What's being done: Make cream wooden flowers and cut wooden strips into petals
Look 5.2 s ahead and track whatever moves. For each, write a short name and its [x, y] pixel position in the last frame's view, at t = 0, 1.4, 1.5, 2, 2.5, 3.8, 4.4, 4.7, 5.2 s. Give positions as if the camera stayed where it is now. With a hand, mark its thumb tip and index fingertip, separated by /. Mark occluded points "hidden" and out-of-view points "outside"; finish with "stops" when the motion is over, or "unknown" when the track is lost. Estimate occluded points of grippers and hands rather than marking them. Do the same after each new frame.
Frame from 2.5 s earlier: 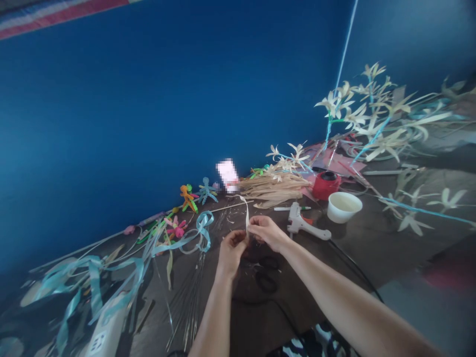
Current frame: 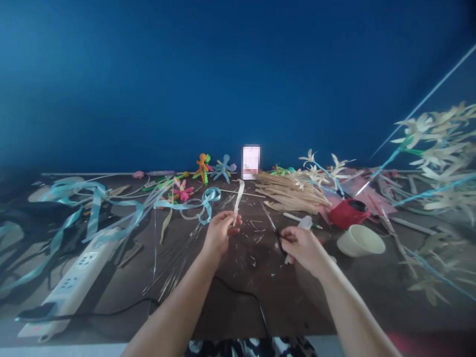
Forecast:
black scissors: [277, 235] [260, 246] stops
curved cream wooden petal strip: [239, 197] [239, 211] [240, 208] [241, 205] [240, 208] [243, 205] [242, 206] [242, 207] [241, 210]
right hand: [277, 241]/[278, 242] [257, 250]/[261, 253] stops

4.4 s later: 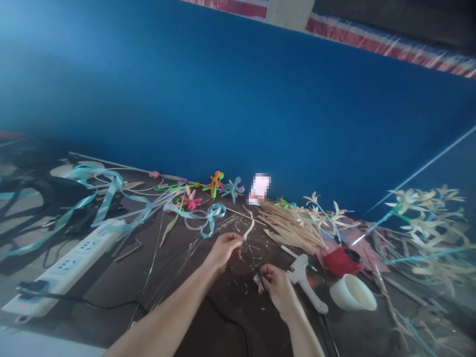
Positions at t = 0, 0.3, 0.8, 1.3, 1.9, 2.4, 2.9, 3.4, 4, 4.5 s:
curved cream wooden petal strip: [250, 227] [249, 229] [248, 231] [253, 235] [254, 235] [254, 233] [250, 233] [246, 237] stops

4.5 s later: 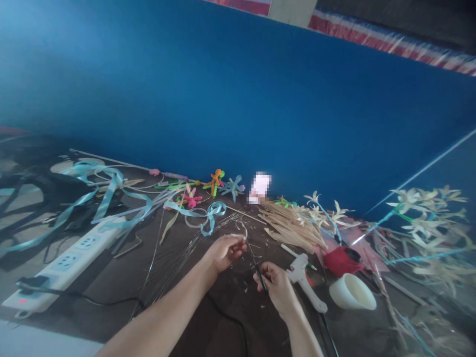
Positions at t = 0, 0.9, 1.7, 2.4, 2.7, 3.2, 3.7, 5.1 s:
curved cream wooden petal strip: [245, 232] [245, 233] [244, 234] [242, 232] [243, 234] [243, 235] [242, 235] [236, 239]

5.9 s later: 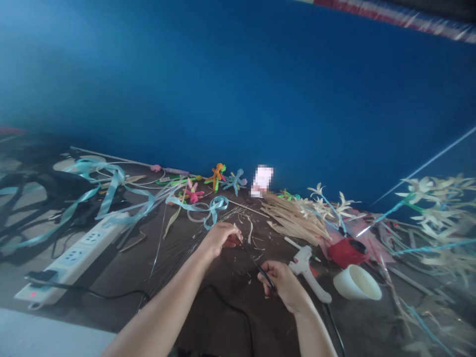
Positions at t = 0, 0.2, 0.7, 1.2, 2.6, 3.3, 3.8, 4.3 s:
black scissors: [260, 269] [259, 271] [259, 252] [241, 262] [245, 260] stops
curved cream wooden petal strip: [238, 233] [237, 232] [242, 229] [245, 236] [257, 233] stops
left hand: [239, 231]/[241, 234] [237, 229]/[240, 232] [243, 228]/[243, 234] [247, 235]/[248, 239] [253, 239]/[251, 241] [254, 239]/[250, 239] [254, 238]/[252, 240] [244, 223]/[246, 234]
right hand: [257, 274]/[262, 279] [256, 276]/[261, 281] [259, 259]/[265, 260] [243, 265]/[245, 261] [261, 231]/[258, 234] [258, 234]/[256, 237] [258, 234]/[256, 237] [262, 231]/[258, 232]

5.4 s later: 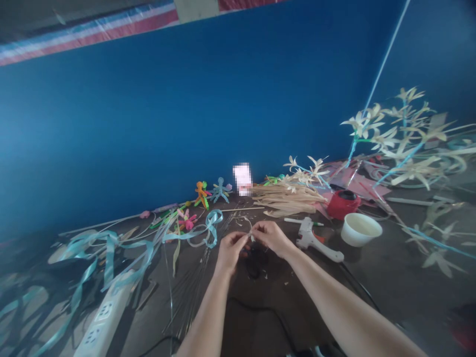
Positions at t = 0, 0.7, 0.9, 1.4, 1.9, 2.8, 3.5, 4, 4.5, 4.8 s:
curved cream wooden petal strip: [251, 234] [250, 233] [247, 232] [239, 228] [238, 228] [240, 230] [243, 233] [247, 233] [245, 230] [231, 226]
left hand: [247, 237]/[249, 237] [244, 236]/[246, 237] [238, 234]/[240, 235] [242, 234]/[243, 232] [242, 233]/[245, 233] [244, 235]/[248, 234] [248, 239]/[250, 241] [250, 239]/[251, 239] [243, 234]/[244, 234] [231, 231]/[233, 231]
right hand: [252, 232]/[251, 236] [252, 228]/[254, 234] [251, 228]/[251, 234] [247, 230]/[246, 235] [247, 234]/[246, 238] [250, 235]/[249, 237] [246, 235]/[248, 234] [249, 228]/[249, 237] [248, 222]/[247, 232] [248, 208]/[246, 209]

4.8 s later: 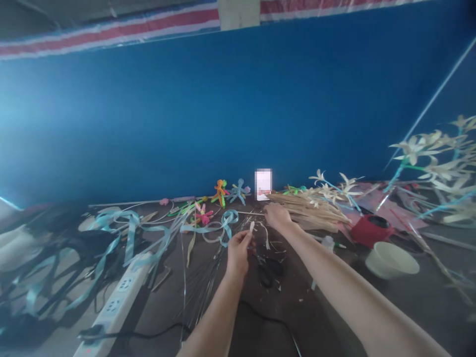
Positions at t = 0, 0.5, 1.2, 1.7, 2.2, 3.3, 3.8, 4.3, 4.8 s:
curved cream wooden petal strip: [251, 228] [253, 228] [266, 233] [267, 236] [272, 248] [267, 238] [268, 239] [265, 236] [271, 240]
thin straight wooden stick: [253, 213] [258, 212] [257, 233] [262, 237] [265, 231] [259, 236] [262, 235] [291, 221] [282, 223]
left hand: [251, 233]/[252, 234] [252, 234]/[253, 233] [269, 244]/[270, 246] [273, 251]/[273, 255] [271, 250]/[270, 253] [270, 247]/[269, 249] [271, 248]/[271, 251] [264, 241]/[264, 243] [273, 248]/[272, 250]
right hand: [268, 214]/[265, 213] [272, 222]/[270, 224] [272, 241]/[278, 253] [275, 244]/[278, 258] [279, 243]/[280, 256] [273, 243]/[278, 257] [276, 242]/[277, 256] [286, 231]/[283, 236] [273, 243]/[276, 246]

